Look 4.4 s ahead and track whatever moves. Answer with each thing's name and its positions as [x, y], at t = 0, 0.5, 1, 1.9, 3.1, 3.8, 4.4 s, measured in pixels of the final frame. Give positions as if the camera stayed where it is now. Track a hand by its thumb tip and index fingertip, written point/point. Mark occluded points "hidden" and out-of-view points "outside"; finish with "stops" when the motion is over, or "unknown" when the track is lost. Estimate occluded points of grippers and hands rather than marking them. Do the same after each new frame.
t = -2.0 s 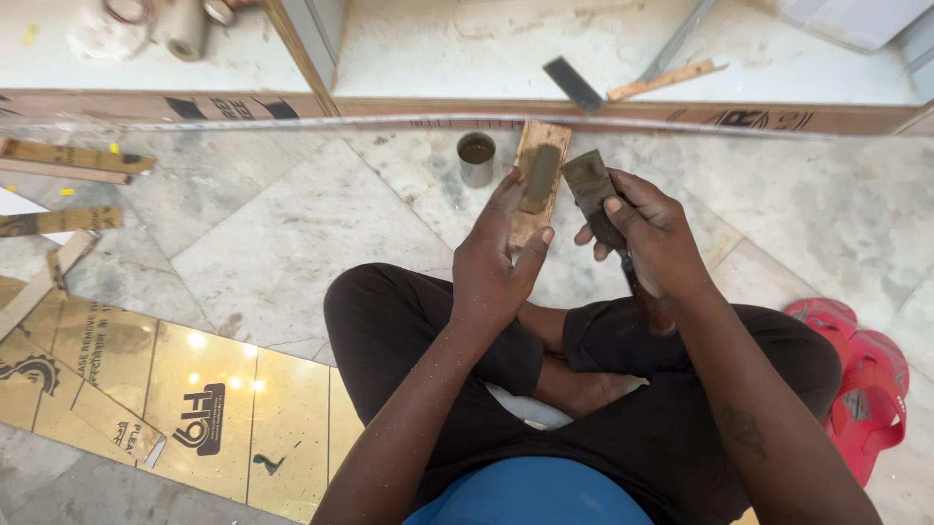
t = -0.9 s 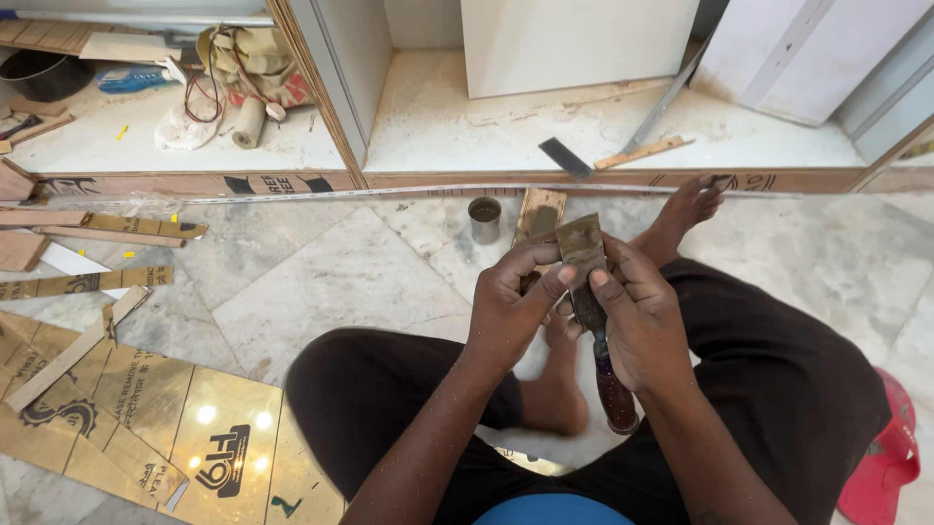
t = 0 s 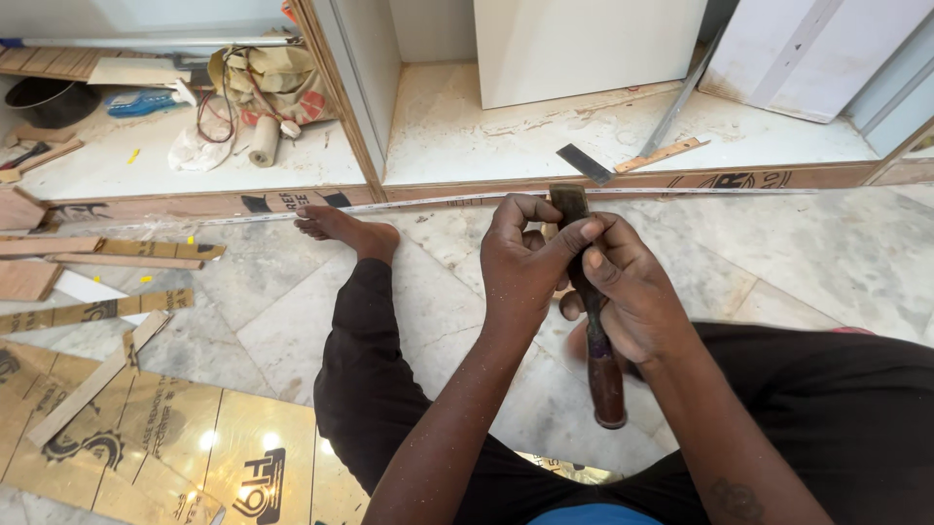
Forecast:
wide chisel with wooden handle: [591, 306] [573, 283] [610, 283] [605, 288] [605, 294] [601, 277] [602, 273]
left hand: [587, 223]/[557, 222] [557, 221]/[546, 220] [556, 314]/[552, 295] [545, 312]/[540, 284] [542, 314]/[539, 290] [541, 292]/[538, 271] [542, 294]/[539, 276]
right hand: [595, 248]/[579, 236] [595, 228]/[571, 220] [566, 272]/[565, 252] [556, 288]/[542, 282] [555, 288]/[542, 278] [553, 270]/[542, 262] [553, 275]/[542, 269]

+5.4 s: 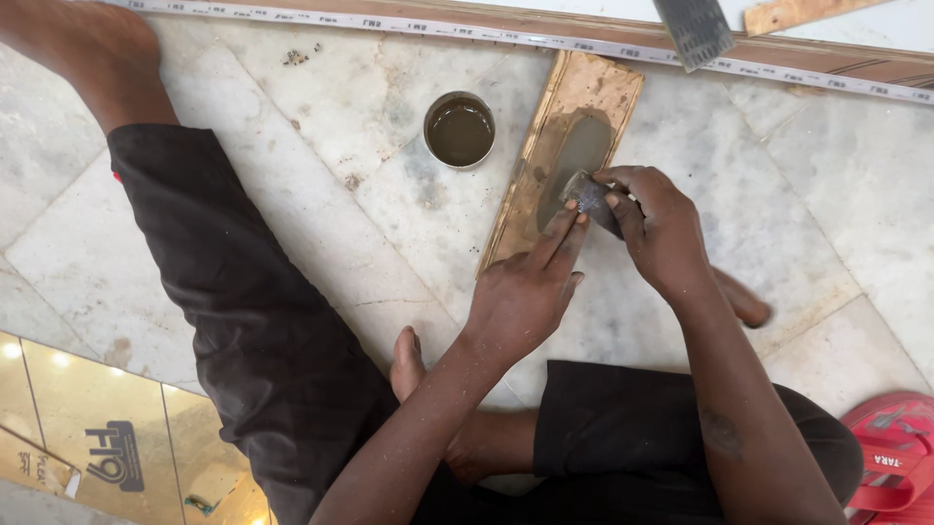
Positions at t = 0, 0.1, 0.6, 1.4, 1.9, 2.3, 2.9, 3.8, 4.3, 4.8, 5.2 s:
wide chisel with wooden handle: [660, 248] [672, 246] [662, 239] [697, 216] [703, 206] [696, 234] [695, 209] [693, 215] [696, 217] [721, 198] [635, 154]
left hand: [577, 282]/[580, 219] [580, 278]/[581, 215] [577, 272]/[577, 210] [591, 242]/[580, 187] [602, 220]/[589, 161] [595, 256]/[583, 201] [602, 222]/[585, 168] [597, 222]/[580, 168] [599, 227]/[582, 178] [617, 235]/[608, 173] [423, 203]/[406, 168]
right hand: [610, 195]/[604, 174] [616, 198]/[602, 175] [600, 230]/[588, 192] [625, 209]/[591, 180] [622, 186]/[597, 153] [622, 215]/[593, 183] [620, 192]/[589, 158] [612, 189]/[585, 159] [614, 194]/[589, 164] [641, 157]/[627, 112] [537, 113]/[531, 77]

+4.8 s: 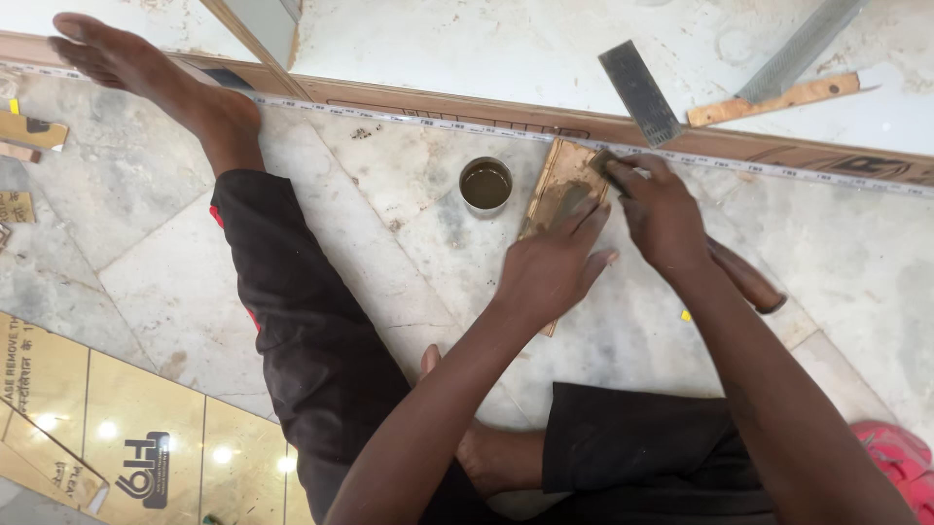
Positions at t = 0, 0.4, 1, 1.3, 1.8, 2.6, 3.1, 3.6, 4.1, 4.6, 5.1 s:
wide chisel with wooden handle: [689, 233] [618, 194] [595, 152] [585, 146] [626, 185] [706, 289] [688, 279] [697, 300] [693, 292] [705, 272] [704, 256]
left hand: [607, 259]/[598, 211] [450, 229]/[438, 201] [445, 223]/[437, 201] [447, 224]/[440, 202] [449, 226]/[441, 200] [534, 279]/[537, 249] [595, 317]/[594, 259] [593, 309]/[588, 249] [585, 303]/[586, 242] [597, 280]/[596, 224] [610, 262]/[604, 200]
right hand: [624, 202]/[611, 167] [542, 164]/[538, 138] [524, 166]/[512, 155] [534, 191]/[513, 162] [571, 200]/[535, 159] [657, 258]/[627, 217] [613, 261]/[601, 227] [605, 269]/[588, 236] [609, 260]/[596, 229] [617, 231]/[609, 202] [617, 221]/[613, 194]

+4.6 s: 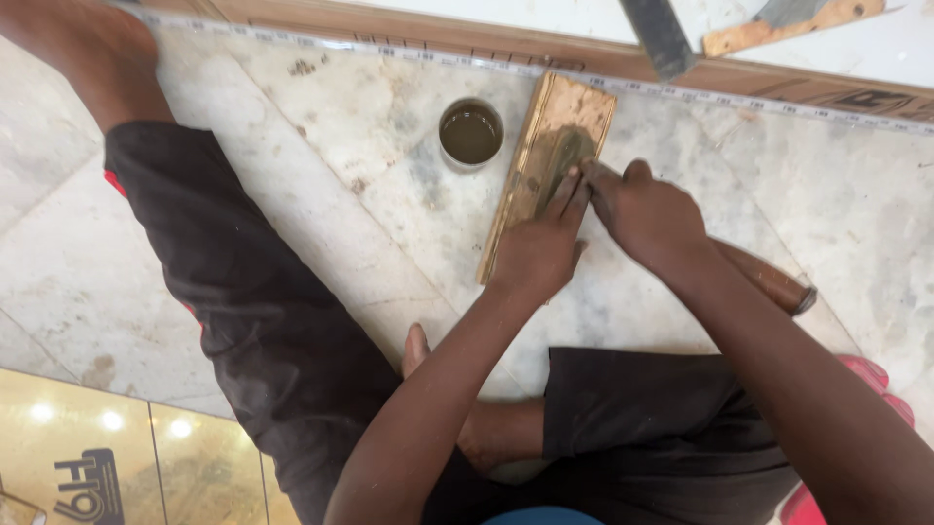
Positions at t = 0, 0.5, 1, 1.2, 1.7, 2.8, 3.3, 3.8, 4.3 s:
wide chisel with wooden handle: [692, 239] [691, 223] [683, 217] [671, 298] [667, 276] [669, 211] [632, 242] [603, 239] [605, 227]
left hand: [578, 252]/[574, 192] [592, 233]/[584, 166] [583, 240]/[571, 178] [571, 301]/[566, 236] [561, 289]/[557, 223] [570, 218]/[565, 160] [504, 288]/[483, 208] [522, 297]/[494, 229] [425, 160]/[413, 137]
right hand: [602, 201]/[590, 168] [602, 189]/[594, 160] [593, 194]/[580, 165] [583, 260]/[561, 226] [582, 247]/[562, 211] [582, 178]/[572, 150] [599, 192]/[605, 157] [577, 186]/[577, 158] [580, 180]/[583, 150]

